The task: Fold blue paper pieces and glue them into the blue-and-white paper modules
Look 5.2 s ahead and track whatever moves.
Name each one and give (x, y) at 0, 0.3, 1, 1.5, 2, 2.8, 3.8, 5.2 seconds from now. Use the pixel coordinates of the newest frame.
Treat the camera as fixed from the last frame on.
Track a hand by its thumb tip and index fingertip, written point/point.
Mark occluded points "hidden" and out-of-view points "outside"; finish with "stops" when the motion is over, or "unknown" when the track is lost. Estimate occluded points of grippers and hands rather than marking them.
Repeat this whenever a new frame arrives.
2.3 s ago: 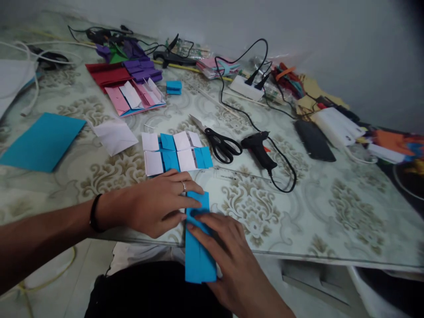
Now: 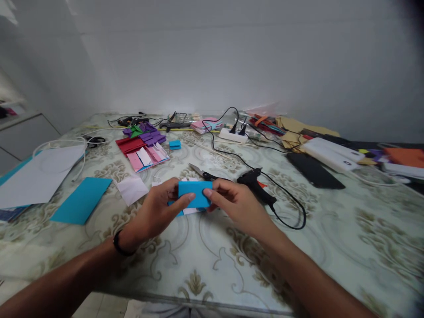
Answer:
folded blue paper strip: (195, 194) (195, 197) (198, 208) (196, 209) (195, 209) (197, 209) (187, 192) (208, 207)
left hand: (193, 195)/(187, 194) (190, 192)/(192, 187) (194, 199)/(192, 207) (199, 207)/(196, 210) (199, 209)/(205, 190) (197, 206)/(194, 210) (186, 184)/(184, 192) (197, 208)/(203, 190)
right hand: (202, 190)/(212, 200) (202, 192)/(212, 203) (202, 191)/(201, 199) (200, 196)/(202, 203) (200, 195)/(203, 201) (202, 201)/(202, 204) (206, 197)/(210, 201) (209, 187)/(210, 192)

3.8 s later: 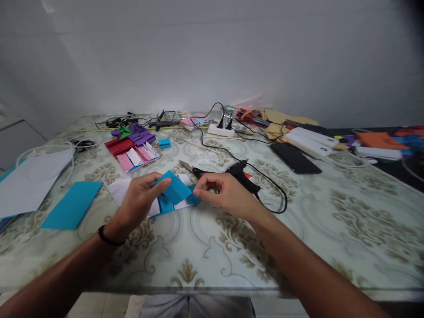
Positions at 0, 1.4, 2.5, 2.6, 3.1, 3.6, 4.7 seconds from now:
folded blue paper strip: (174, 188) (194, 200) (177, 194) (177, 197) (186, 204) (188, 203) (186, 199)
left hand: (173, 181)/(173, 189) (183, 202)/(189, 185) (179, 192)/(179, 192) (181, 194)/(180, 195) (182, 194)/(175, 200) (173, 195)/(190, 197) (179, 190)/(183, 183)
right hand: (192, 192)/(196, 195) (193, 181)/(196, 186) (188, 198)/(180, 184) (187, 192)/(182, 186) (184, 193)/(189, 186) (194, 189)/(195, 193) (187, 189)/(182, 183)

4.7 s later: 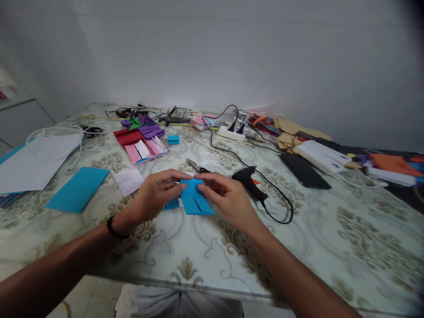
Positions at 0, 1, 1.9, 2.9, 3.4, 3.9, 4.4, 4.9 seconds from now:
folded blue paper strip: (195, 197) (193, 198) (187, 218) (184, 214) (183, 214) (186, 207) (186, 208) (187, 214)
left hand: (188, 186)/(192, 180) (190, 186)/(192, 176) (190, 200)/(193, 177) (191, 198)/(179, 208) (191, 192)/(179, 207) (192, 194)/(193, 183) (190, 193)/(195, 180) (191, 196)/(198, 183)
right hand: (197, 187)/(192, 180) (199, 186)/(193, 178) (191, 195)/(192, 196) (191, 191)/(195, 194) (193, 190)/(197, 196) (194, 190)/(200, 199) (193, 191)/(201, 198) (195, 187)/(198, 191)

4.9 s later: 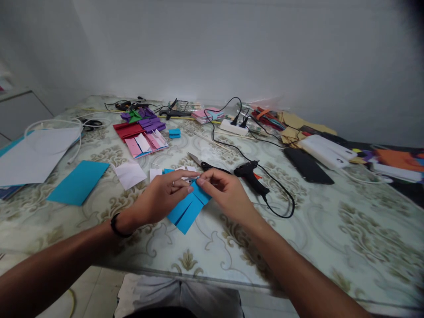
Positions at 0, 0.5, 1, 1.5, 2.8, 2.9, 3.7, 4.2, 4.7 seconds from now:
left hand: (192, 190)/(200, 177) (190, 190)/(196, 176) (190, 189)/(191, 180) (192, 194)/(190, 182) (195, 189)/(192, 178) (194, 190)/(192, 178) (197, 198)/(195, 181) stops
right hand: (196, 181)/(199, 185) (195, 182)/(196, 185) (195, 181)/(198, 187) (193, 185)/(194, 191) (196, 183)/(203, 194) (196, 182)/(202, 193) (193, 186)/(194, 193) stops

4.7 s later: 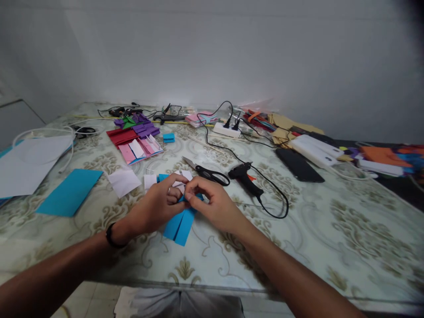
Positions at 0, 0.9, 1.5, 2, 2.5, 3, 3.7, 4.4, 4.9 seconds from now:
folded blue paper strip: (180, 220) (182, 225) (178, 208) (187, 217) (191, 217) (184, 204) (180, 195) stops
left hand: (189, 203)/(189, 187) (185, 203)/(170, 212) (185, 191)/(172, 200) (187, 191)/(182, 196) (187, 191)/(181, 193) (186, 191)/(183, 179) (183, 187)/(179, 174) (186, 193)/(186, 192) (184, 190)/(182, 194)
right hand: (187, 194)/(188, 198) (193, 201)/(193, 204) (203, 188)/(203, 186) (192, 195)/(192, 195) (194, 193)/(194, 193) (198, 180)/(193, 170) (184, 210)/(178, 212) (185, 199)/(193, 189) (187, 191)/(194, 197)

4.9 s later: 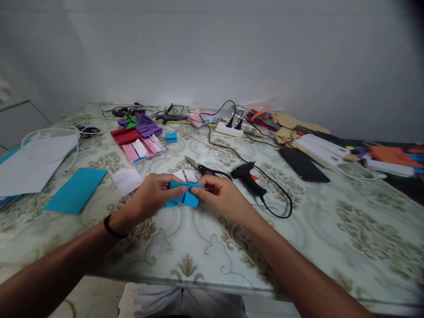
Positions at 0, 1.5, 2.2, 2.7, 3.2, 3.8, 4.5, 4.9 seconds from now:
left hand: (187, 189)/(185, 193) (188, 197)/(184, 200) (187, 196)/(179, 207) (188, 192)/(184, 203) (187, 189)/(180, 202) (186, 194)/(164, 196) (190, 191)/(169, 198) (191, 195)/(169, 201)

